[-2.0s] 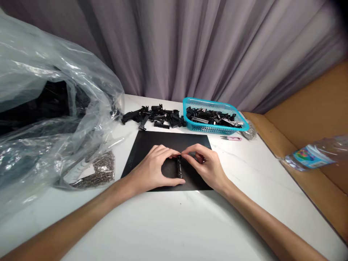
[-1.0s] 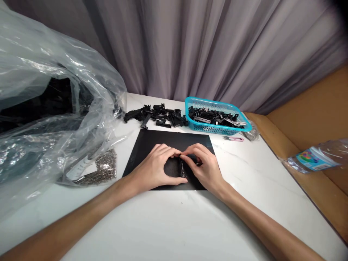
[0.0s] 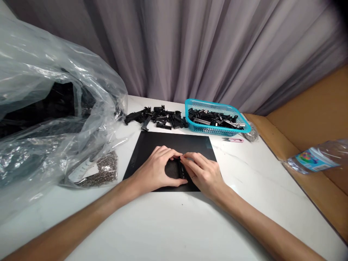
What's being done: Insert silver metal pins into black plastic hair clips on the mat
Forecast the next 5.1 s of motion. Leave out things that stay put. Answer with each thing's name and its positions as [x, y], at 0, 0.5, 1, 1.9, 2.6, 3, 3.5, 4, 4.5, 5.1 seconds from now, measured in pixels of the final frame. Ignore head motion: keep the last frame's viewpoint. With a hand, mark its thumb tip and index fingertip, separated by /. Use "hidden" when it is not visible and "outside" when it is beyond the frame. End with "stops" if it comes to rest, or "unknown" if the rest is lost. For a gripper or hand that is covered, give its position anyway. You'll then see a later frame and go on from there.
black plastic hair clip: [181, 168] [181, 170] [183, 168] [182, 168] [182, 168] [181, 168] [178, 155] hidden hidden hidden
black plastic hair clip: [146, 123] [146, 123] [146, 123] [146, 123] [146, 123] [146, 123] [146, 123] [146, 123] [143, 125] [162, 131]
thin metal tool with white tip: hidden hidden [210, 155] [187, 155] [186, 156] [210, 142] [187, 158] [183, 161] [179, 163] [182, 169]
left hand: [185, 181]/[182, 160] [184, 183]/[183, 162] [185, 182]/[183, 161] [185, 181]/[183, 161] [184, 182]/[183, 161] [183, 180]/[181, 160] [183, 174]/[181, 145] [149, 136]/[147, 128] [147, 133]/[147, 130] [162, 140]/[163, 134]
right hand: [188, 163]/[179, 162] [188, 161]/[184, 168] [215, 143]/[199, 149] [190, 154]/[189, 154] [189, 158]/[186, 159] [204, 144]/[198, 150] [182, 161]/[185, 162] [223, 110]/[225, 106] [179, 166]/[172, 152] [183, 162]/[179, 165]

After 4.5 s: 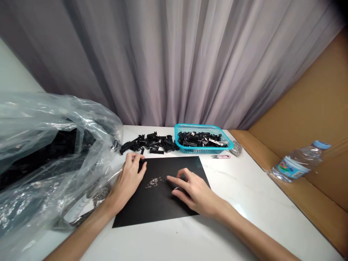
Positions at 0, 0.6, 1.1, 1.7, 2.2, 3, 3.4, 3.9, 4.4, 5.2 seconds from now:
black plastic hair clip: [141, 156] [157, 161] [166, 173] [162, 183] [172, 188] [174, 188] stops
thin metal tool with white tip: [176, 189] [179, 195] [181, 204] [186, 186] [183, 182] [187, 195] [186, 195] [185, 201] [186, 193] [184, 190]
left hand: [145, 162]/[145, 159] [158, 168]/[159, 162] [163, 174]/[169, 171] [176, 188]/[169, 177] [177, 197]/[176, 179] [179, 201]/[176, 170] [176, 198]/[178, 172] [175, 198]/[180, 174] [176, 198]/[180, 175] [175, 195]/[179, 177]
right hand: [175, 192]/[168, 178] [179, 187]/[176, 190] [177, 198]/[173, 194] [185, 187]/[179, 188] [184, 185]/[179, 190] [185, 195]/[182, 196] [181, 198]/[180, 201] [181, 200]/[178, 206] [179, 200]/[179, 205] [177, 198]/[180, 199]

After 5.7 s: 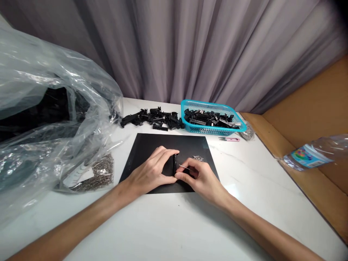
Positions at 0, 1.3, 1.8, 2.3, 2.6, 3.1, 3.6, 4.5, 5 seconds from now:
black plastic hair clip: [175, 165] [175, 162] [174, 163] [174, 162] [172, 158] [172, 158] [173, 157] [174, 160] [177, 164]
thin metal tool with white tip: [184, 167] [183, 169] [183, 171] [202, 158] [209, 152] [206, 153] [206, 152] [206, 151] [198, 157]
left hand: [174, 169]/[181, 154] [181, 178]/[179, 153] [180, 176]/[178, 154] [179, 175]/[178, 153] [180, 171]/[176, 148] [180, 170]/[176, 149] [180, 170]/[176, 149] [181, 175]/[177, 148] [184, 178]/[181, 155]
right hand: [175, 174]/[179, 175] [184, 171]/[182, 170] [182, 173]/[180, 174] [201, 154]/[193, 163] [207, 154]/[199, 153] [199, 155]/[199, 158] [202, 148]/[202, 151] [199, 151]/[199, 153] [189, 161]/[189, 162]

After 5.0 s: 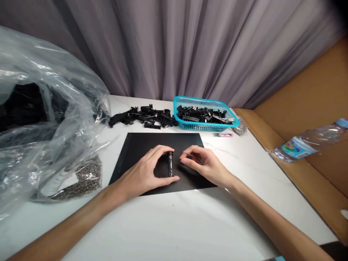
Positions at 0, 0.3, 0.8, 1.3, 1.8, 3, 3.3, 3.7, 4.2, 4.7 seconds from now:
black plastic hair clip: [171, 164] [171, 164] [172, 167] [173, 168] [174, 170] [173, 170] [174, 170] [174, 174] [175, 172] [174, 168]
left hand: [178, 178]/[175, 154] [177, 178]/[175, 153] [177, 181]/[175, 154] [179, 185]/[177, 156] [180, 186]/[176, 158] [181, 183]/[172, 159] [182, 185]/[172, 160] [178, 187]/[175, 164] [181, 189]/[173, 164] [181, 182]/[173, 158]
right hand: [182, 160]/[182, 162] [181, 165]/[184, 161] [181, 162]/[179, 162] [187, 158]/[180, 164] [182, 158]/[180, 160] [180, 161]/[173, 159] [179, 158]/[176, 154] [175, 164]/[180, 164] [179, 156]/[180, 158] [193, 146]/[187, 160]

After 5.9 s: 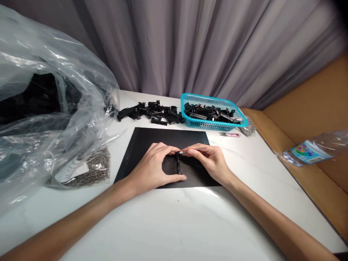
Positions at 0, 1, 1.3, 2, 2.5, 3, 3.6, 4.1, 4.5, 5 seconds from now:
thin metal tool with white tip: [185, 152] [183, 153] [183, 152] [192, 150] [192, 153] [194, 154] [192, 155] [186, 159] [185, 159] [193, 152]
right hand: [189, 151]/[184, 152] [187, 153]/[183, 154] [186, 153]/[182, 156] [194, 150]/[194, 151] [195, 154]/[192, 153] [191, 156]/[185, 154] [189, 157]/[186, 155] [183, 163]/[177, 156] [184, 162]/[176, 154] [190, 154]/[181, 150]

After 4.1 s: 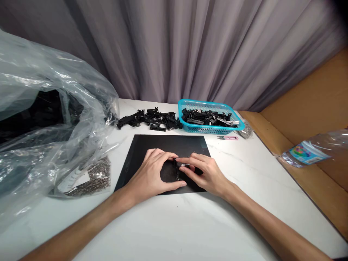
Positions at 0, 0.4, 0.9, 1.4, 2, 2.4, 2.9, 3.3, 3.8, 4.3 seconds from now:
thin metal tool with white tip: [185, 165] [185, 164] [192, 158] [187, 163] [188, 161] [188, 161] [188, 160] [185, 161] [186, 159] [184, 164]
left hand: [185, 184]/[177, 162] [185, 184]/[178, 162] [182, 181]/[176, 155] [184, 184]/[176, 158] [183, 190]/[179, 158] [184, 198]/[178, 155] [172, 164]/[174, 154] [153, 139]/[157, 130] [153, 139]/[152, 130] [147, 137]/[152, 127]
right hand: [183, 169]/[176, 161] [184, 168]/[175, 160] [189, 159]/[180, 156] [184, 163]/[179, 164] [182, 165]/[178, 161] [184, 163]/[179, 161] [184, 162]/[181, 163] [182, 162]/[178, 163] [181, 160]/[178, 162] [180, 165]/[177, 166]

